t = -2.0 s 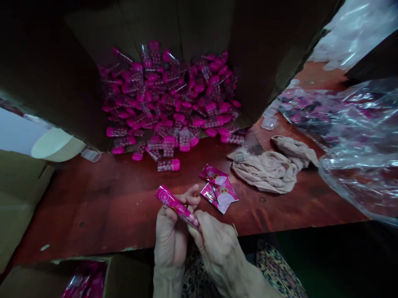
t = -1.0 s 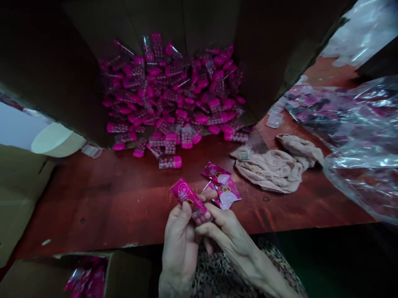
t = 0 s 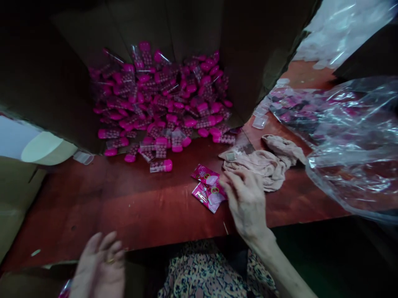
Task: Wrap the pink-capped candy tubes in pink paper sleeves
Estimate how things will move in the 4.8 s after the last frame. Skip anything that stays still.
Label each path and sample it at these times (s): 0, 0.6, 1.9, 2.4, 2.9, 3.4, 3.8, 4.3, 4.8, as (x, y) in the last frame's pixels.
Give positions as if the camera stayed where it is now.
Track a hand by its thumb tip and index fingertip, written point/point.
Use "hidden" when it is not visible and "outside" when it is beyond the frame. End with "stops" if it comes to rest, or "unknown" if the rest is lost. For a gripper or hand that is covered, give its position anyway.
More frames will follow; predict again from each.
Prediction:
pink printed paper sleeve: (206, 175) (190, 180) (144, 194) (147, 191) (145, 189) (146, 191) (149, 189) (159, 189) (157, 188)
pink-capped candy tube: (161, 166) (161, 166) (157, 167) (171, 169) (184, 171) (176, 182) (173, 194) (186, 189) (180, 200)
left hand: (98, 251)/(95, 240) (194, 181)/(193, 176) (141, 187)/(139, 189) (140, 185)/(140, 187) (138, 184)/(138, 186) (141, 187)/(138, 186) (143, 184)/(144, 182) (158, 182)/(156, 184) (152, 183)/(156, 184)
right hand: (222, 178)/(220, 171) (201, 190)/(197, 188) (154, 172)/(156, 170) (168, 168)/(172, 171) (176, 183)/(174, 166) (175, 191)/(171, 178) (168, 199)/(165, 190) (178, 194)/(178, 185) (173, 205)/(171, 191)

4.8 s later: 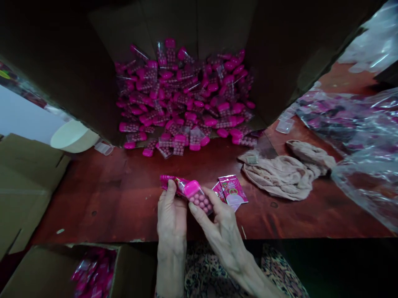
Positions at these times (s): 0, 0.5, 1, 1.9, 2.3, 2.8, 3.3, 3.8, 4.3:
pink printed paper sleeve: (175, 184) (181, 181) (185, 175) (182, 178) (186, 178) (193, 172) (188, 176) (192, 176) (191, 177)
pink-capped candy tube: (199, 198) (204, 193) (207, 193) (203, 196) (206, 193) (208, 192) (202, 190) (207, 190) (204, 196)
left hand: (172, 178)/(177, 179) (185, 178)/(185, 179) (194, 181)/(190, 177) (193, 184)/(194, 182) (197, 183)/(199, 183) (203, 184)/(205, 186) (193, 186)/(198, 187) (201, 189)/(203, 188) (195, 185)/(198, 187)
right hand: (194, 202)/(192, 188) (199, 198)/(198, 186) (202, 199)/(199, 188) (202, 205)/(201, 180) (203, 201)/(203, 179) (202, 199)/(205, 172) (203, 192)/(197, 177) (206, 197)/(207, 171) (199, 198)/(197, 188)

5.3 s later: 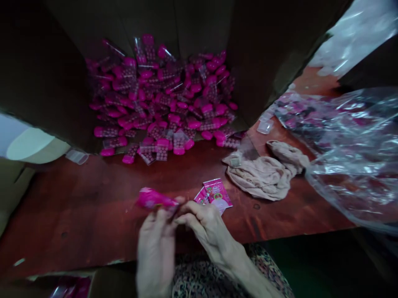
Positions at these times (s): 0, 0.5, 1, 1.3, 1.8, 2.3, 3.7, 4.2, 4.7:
pink printed paper sleeve: (218, 195) (218, 195) (218, 195) (218, 195) (218, 195) (217, 204) (212, 213) (191, 207) (170, 199)
pink-capped candy tube: hidden hidden hidden hidden (235, 189) (235, 189) (235, 189) (231, 186) (218, 184)
bunch of pink-capped candy tubes: (174, 144) (174, 144) (178, 138) (181, 155) (188, 166) (187, 162) stops
left hand: (157, 209)/(162, 212) (102, 229)/(105, 224) (171, 138)/(156, 127) (185, 146)/(171, 133) (186, 157)/(171, 144) (207, 190)/(213, 188) (217, 204)/(208, 210) (191, 194)/(189, 196) (163, 191)/(163, 191)
right hand: (182, 208)/(183, 221) (225, 134)/(230, 126) (198, 119)/(205, 110) (189, 137)/(194, 124) (215, 188)/(216, 189) (221, 196)/(215, 195) (224, 213)/(222, 222) (231, 184)/(216, 180) (225, 184)/(216, 181)

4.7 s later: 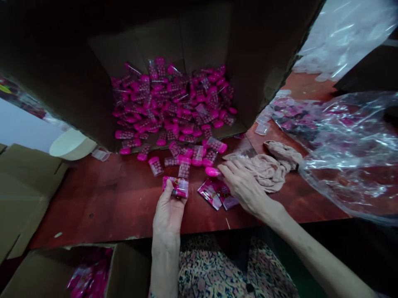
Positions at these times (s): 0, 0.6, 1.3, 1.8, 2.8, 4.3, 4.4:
pink printed paper sleeve: (176, 187) (182, 185) (189, 181) (196, 178) (193, 180) (196, 186) (196, 186)
pink-capped candy tube: (215, 172) (209, 187) (212, 195) (216, 194) (212, 190) (220, 196) (222, 197)
left hand: (171, 182)/(171, 179) (177, 180)/(181, 177) (198, 182)/(197, 176) (206, 184)/(208, 178) (202, 184)/(205, 183) (206, 189)/(208, 187) (209, 191)/(208, 188)
right hand: (222, 175)/(216, 174) (213, 192)/(206, 180) (212, 201)/(210, 185) (215, 201)/(215, 185) (215, 200)/(212, 186) (219, 208)/(218, 193) (219, 206)/(219, 192)

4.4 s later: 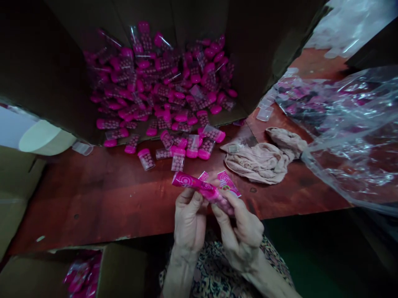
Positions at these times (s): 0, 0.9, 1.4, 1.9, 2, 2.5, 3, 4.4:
pink printed paper sleeve: (191, 183) (184, 195) (184, 197) (182, 187) (182, 187) (181, 187) (186, 183) (176, 184)
pink-capped candy tube: (221, 201) (208, 202) (207, 204) (206, 199) (206, 199) (202, 202) (208, 204) (191, 202)
left hand: (205, 190)/(204, 185) (177, 187)/(187, 182) (192, 202)/(191, 186) (193, 191)/(189, 188) (194, 193)/(192, 191) (195, 194)/(196, 187) (197, 193)/(202, 189) (180, 188)/(190, 189)
right hand: (217, 205)/(217, 189) (207, 208)/(200, 192) (208, 209)/(201, 194) (206, 206)/(200, 192) (207, 205)/(203, 203) (205, 209)/(203, 209) (203, 209)/(197, 201) (190, 206)/(184, 208)

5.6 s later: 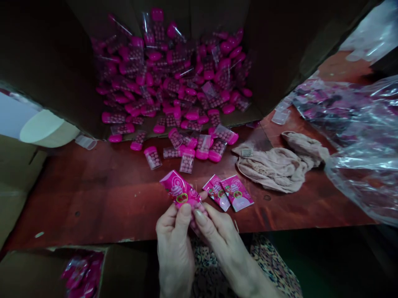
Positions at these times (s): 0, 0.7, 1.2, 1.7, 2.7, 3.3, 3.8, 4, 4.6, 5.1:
pink printed paper sleeve: (180, 190) (169, 192) (179, 192) (182, 194) hidden hidden hidden hidden hidden hidden
pink-capped candy tube: (197, 208) (186, 216) (193, 209) (197, 214) hidden hidden hidden hidden hidden hidden
pink printed paper sleeve: (217, 192) (217, 192) (217, 192) (217, 192) (217, 192) (215, 190) (217, 191) (216, 198) (183, 201) (185, 199)
left hand: (189, 201)/(196, 195) (174, 197)/(194, 192) (184, 199)/(202, 196) (186, 201)/(204, 209) unknown
right hand: (195, 210)/(191, 227) (189, 210)/(180, 225) (192, 210)/(181, 216) (187, 222)/(197, 241) (244, 174)/(240, 167) (235, 185)/(234, 183) (233, 194)/(222, 190) (218, 197)/(216, 197) (186, 198)/(193, 218) (184, 200)/(191, 210)

